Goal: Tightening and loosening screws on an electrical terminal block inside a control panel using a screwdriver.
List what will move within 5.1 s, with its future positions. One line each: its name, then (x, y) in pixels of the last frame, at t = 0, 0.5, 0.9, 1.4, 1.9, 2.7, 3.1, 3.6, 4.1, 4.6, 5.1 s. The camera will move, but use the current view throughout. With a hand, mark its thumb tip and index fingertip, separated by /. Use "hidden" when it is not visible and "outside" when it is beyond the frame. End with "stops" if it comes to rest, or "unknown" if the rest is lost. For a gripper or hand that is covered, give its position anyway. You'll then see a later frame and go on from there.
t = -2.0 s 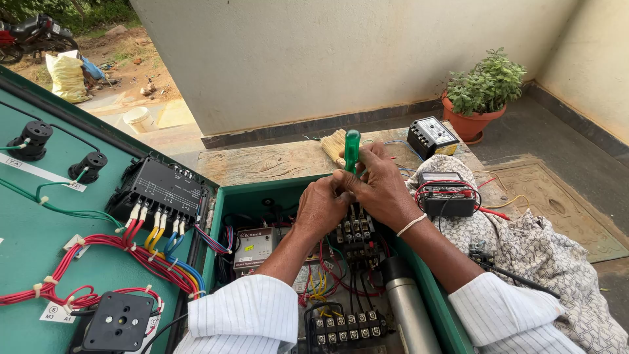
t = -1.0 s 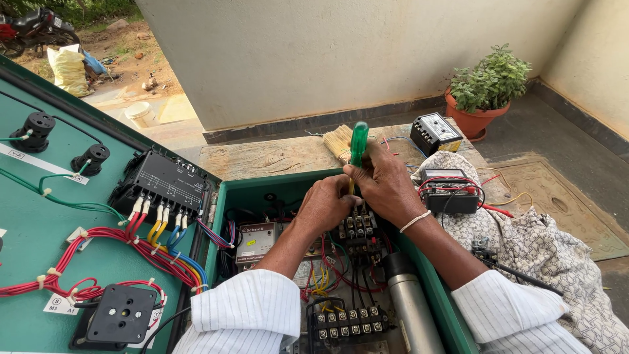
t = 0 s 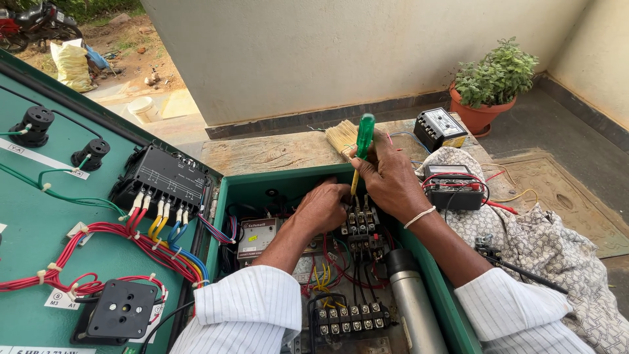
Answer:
green-handled screwdriver with yellow shaft: (361, 156) (356, 154) (361, 158) (356, 155) (361, 156) (375, 150) (376, 149) (377, 149) (377, 152) (364, 166) (366, 193)
left hand: (336, 209)/(350, 199) (357, 200)/(349, 196) (361, 195)/(351, 194) (359, 194)/(354, 191) (340, 209)/(348, 202) (340, 211)/(352, 201) (338, 213)/(347, 203) (339, 210)/(344, 206) stops
right hand: (354, 157)/(362, 144) (355, 156)/(359, 144) (347, 161)/(361, 147) (351, 158)/(353, 147) (357, 159)/(362, 140) (367, 149)/(380, 135) (368, 150)/(381, 137) (368, 150)/(382, 140) (368, 150)/(383, 141) (355, 171)/(368, 156) (355, 204)/(358, 191)

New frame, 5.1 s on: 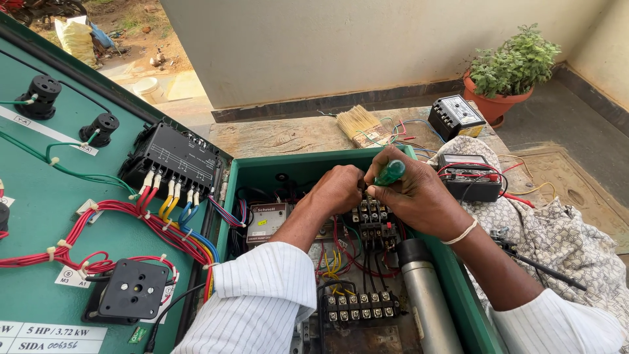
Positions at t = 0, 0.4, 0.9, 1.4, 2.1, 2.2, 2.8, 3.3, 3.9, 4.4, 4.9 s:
green-handled screwdriver with yellow shaft: (381, 179) (386, 175) (391, 171) (386, 171) (411, 163) (437, 154) outside outside (396, 139) (368, 141) (361, 144)
left hand: (354, 195)/(360, 191) (352, 195)/(362, 191) (352, 194)/(361, 192) (349, 194)/(361, 191) (354, 189)/(364, 188) (360, 190)/(367, 190) (493, 230)/(500, 223) (505, 214)/(509, 211) (380, 183)/(375, 176) (360, 184)/(361, 177) (357, 184)/(358, 177)
right hand: (369, 191)/(374, 177) (375, 185)/(380, 172) (378, 178)/(384, 165) (373, 182)/(378, 165) (396, 167)/(412, 148) (424, 157)/(446, 133) outside outside (382, 138)/(391, 123) (351, 140)/(362, 132) (342, 144)/(367, 134)

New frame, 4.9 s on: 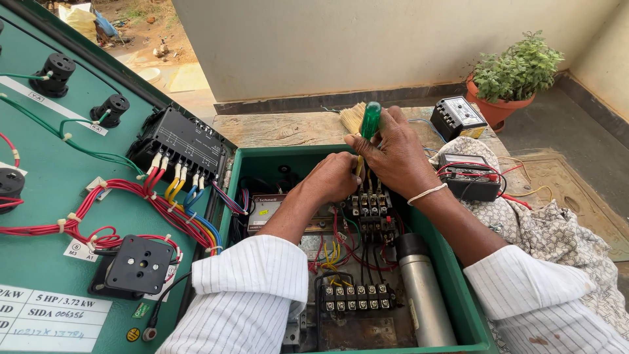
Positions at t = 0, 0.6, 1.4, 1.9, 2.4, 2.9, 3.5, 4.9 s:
left hand: (358, 180)/(360, 173) (369, 175)/(355, 174) (365, 168)/(363, 159) (372, 171)/(359, 173) (372, 172)/(359, 168) (368, 168)/(362, 164) (367, 169)/(358, 169) (347, 193)/(348, 193)
right hand: (347, 139)/(371, 130) (347, 143)/(356, 122) (346, 143)/(356, 114) (352, 137)/(359, 119) (353, 139)/(359, 125) (355, 139)/(360, 111) (353, 139)/(360, 110) (365, 141)/(372, 128)

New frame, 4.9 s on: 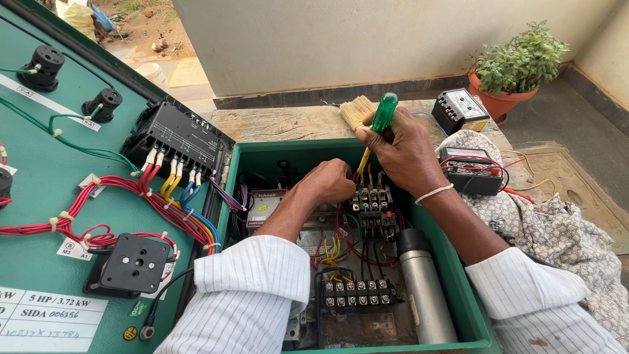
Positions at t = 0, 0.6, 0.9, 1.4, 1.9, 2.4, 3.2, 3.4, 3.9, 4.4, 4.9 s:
green-handled screwdriver with yellow shaft: (374, 134) (374, 130) (378, 130) (378, 132) (373, 132) (377, 134) (373, 165) (372, 165) (376, 162) (371, 166) (370, 165)
right hand: (362, 135)/(370, 122) (373, 123)/(380, 108) (368, 129)/(379, 106) (370, 132)/(379, 95) (362, 133)/(377, 126) (366, 134)/(381, 129) (362, 174)/(374, 163) (361, 174)/(372, 161) (364, 170)/(377, 158) (360, 173)/(372, 159) (360, 172)/(371, 160)

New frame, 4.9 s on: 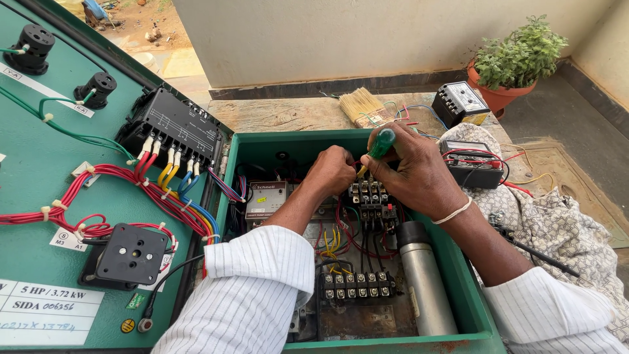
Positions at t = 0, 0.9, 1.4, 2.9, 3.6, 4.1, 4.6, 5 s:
green-handled screwdriver with yellow shaft: (374, 154) (380, 152) (375, 152) (438, 123) (456, 151) (500, 163) (510, 173) (494, 193)
left hand: (345, 174)/(351, 172) (346, 173)/(352, 171) (348, 173)/(354, 171) (344, 158)/(341, 165) (442, 158)/(444, 151) (502, 180)/(511, 165) (501, 179)/(510, 172) (481, 176)/(495, 176)
right hand: (363, 161)/(375, 149) (367, 159)/(381, 147) (365, 159)/(375, 146) (412, 106)/(418, 99) (449, 169)/(449, 144) (496, 188)/(494, 171) (505, 187)/(513, 179) (495, 206)/(503, 200)

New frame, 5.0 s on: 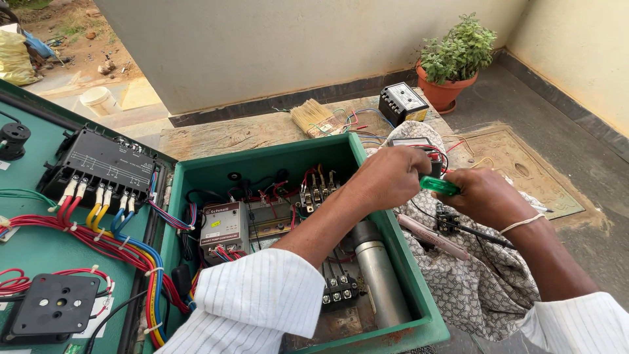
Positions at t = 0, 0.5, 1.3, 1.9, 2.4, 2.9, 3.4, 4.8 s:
green-handled screwdriver with yellow shaft: (434, 185) (435, 163) (320, 129) (316, 129) (314, 146) (326, 144) (334, 149) (328, 163)
left hand: (413, 172)/(428, 170) (360, 146)/(369, 150) (311, 184)/(324, 182) (329, 178)/(325, 184) (325, 193)/(314, 192) (309, 223)/(312, 212) (333, 243)/(332, 206) (316, 255)/(333, 217)
right hand: (436, 197)/(444, 190) (422, 177)/(440, 180) (306, 143)/(327, 137) (302, 111)/(302, 118) (319, 106)/(309, 138) (347, 103)/(331, 148) (349, 104)/(334, 141) (320, 123)/(317, 158)

